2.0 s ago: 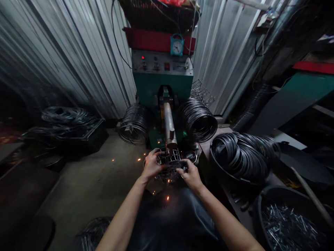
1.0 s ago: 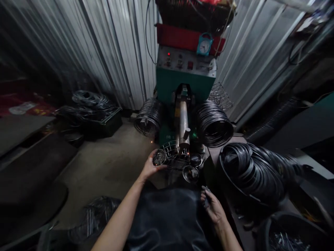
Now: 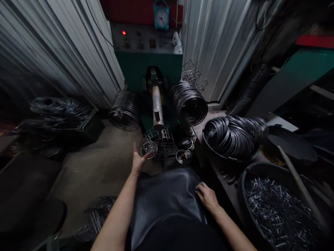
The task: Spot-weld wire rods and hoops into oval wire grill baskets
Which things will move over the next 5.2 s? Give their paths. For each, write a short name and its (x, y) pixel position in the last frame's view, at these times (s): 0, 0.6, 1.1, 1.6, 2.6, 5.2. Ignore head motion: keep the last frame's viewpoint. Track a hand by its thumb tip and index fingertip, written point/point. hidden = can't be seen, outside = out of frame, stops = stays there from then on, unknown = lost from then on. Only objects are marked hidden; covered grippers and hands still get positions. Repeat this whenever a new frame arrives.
oval wire grill basket: (158, 143) (159, 143) (163, 163) (164, 163) (161, 156) hidden
left hand: (152, 152)/(139, 143) (152, 150)/(144, 139) (156, 169)/(152, 152) (160, 169)/(159, 154) (157, 161)/(155, 147) unknown
right hand: (197, 191)/(194, 191) (199, 175)/(197, 173) (180, 175)/(178, 170) (168, 166)/(163, 164) (168, 162)/(160, 158) (192, 165)/(193, 163)

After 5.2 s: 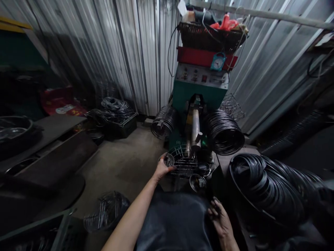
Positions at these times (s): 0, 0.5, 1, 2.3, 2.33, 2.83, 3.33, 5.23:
oval wire grill basket: hidden (183, 180) (186, 179) (186, 184) (186, 183) (185, 175) (185, 172) (187, 170)
right hand: (215, 200)/(214, 198) (216, 199)/(215, 200) (202, 209)/(201, 202) (189, 194)/(183, 187) (189, 194)/(183, 187) (187, 183)/(182, 178) (189, 177)/(184, 172) (208, 222)/(203, 217)

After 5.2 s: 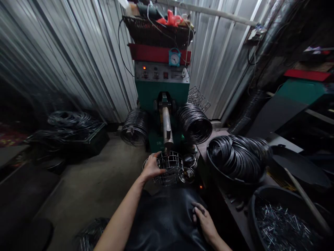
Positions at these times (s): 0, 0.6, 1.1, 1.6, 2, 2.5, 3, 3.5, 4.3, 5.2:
oval wire grill basket: (168, 167) (166, 166) (167, 162) (162, 178) (77, 249) (80, 244) (81, 246) (81, 246) hidden hidden
round wire grid frame: hidden (169, 170) (171, 165) (171, 169) (157, 177) (159, 178) (157, 183) (166, 215) (170, 210) (169, 204)
left hand: (164, 170)/(161, 152) (163, 148)/(160, 153) (159, 145)/(159, 145) (152, 178)/(153, 181) (72, 228)/(81, 223) outside (111, 216)/(113, 204) (153, 206)/(151, 190) (155, 208)/(150, 194) (141, 151)/(142, 149)
right hand: (195, 205)/(191, 202) (177, 150)/(176, 151) (173, 145)/(172, 148) (171, 153)/(175, 156) (158, 167)/(162, 169) (158, 177)/(162, 177) (161, 181)/(165, 183) (184, 214)/(186, 215) (222, 154)/(222, 153) (222, 146)/(221, 146)

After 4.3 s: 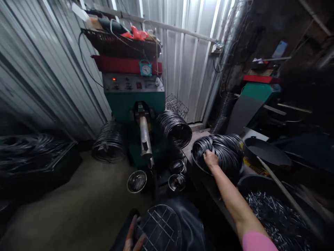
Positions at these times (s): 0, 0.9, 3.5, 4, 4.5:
round wire grid frame: (159, 229) (158, 221) hidden hidden hidden
thin wire hoop: hidden hidden (180, 136) (182, 137) (189, 130)
left hand: (141, 231)/(135, 216) (120, 168)/(121, 165) unknown
right hand: (205, 154)/(206, 154) (204, 146)/(204, 147) (183, 144)/(182, 147) (185, 148)/(186, 151) (191, 132)/(195, 132)

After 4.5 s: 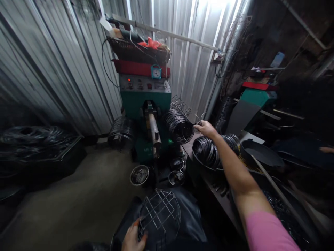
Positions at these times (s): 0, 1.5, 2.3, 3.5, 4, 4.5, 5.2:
thin wire hoop: (192, 125) hidden hidden hidden hidden (159, 219) (158, 217)
right hand: (193, 127)/(197, 128) (176, 196)/(178, 199) (174, 196)/(171, 194) (180, 220)/(171, 195) (179, 225)/(172, 198) (175, 201)/(173, 197) (177, 213)/(172, 197)

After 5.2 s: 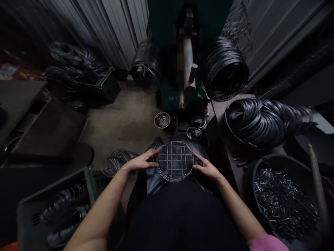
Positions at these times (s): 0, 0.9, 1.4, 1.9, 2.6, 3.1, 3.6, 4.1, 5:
oval wire hoop: hidden (154, 160) (149, 140) (175, 154) (175, 160) stops
left hand: (159, 164)/(162, 149) (158, 167)/(152, 146) (135, 136)/(133, 137) (158, 144)/(153, 149) (162, 149)/(163, 145) (162, 150)/(163, 147) (163, 151)/(164, 147) (163, 150)/(165, 146) (184, 139)/(182, 133)
right hand: (193, 166)/(191, 152) (199, 156)/(200, 146) (201, 143)/(198, 144) (198, 151)/(193, 150) (194, 153)/(190, 150) (193, 153)/(189, 148) (192, 153)/(189, 150) (192, 154)/(190, 151) (198, 147)/(199, 145)

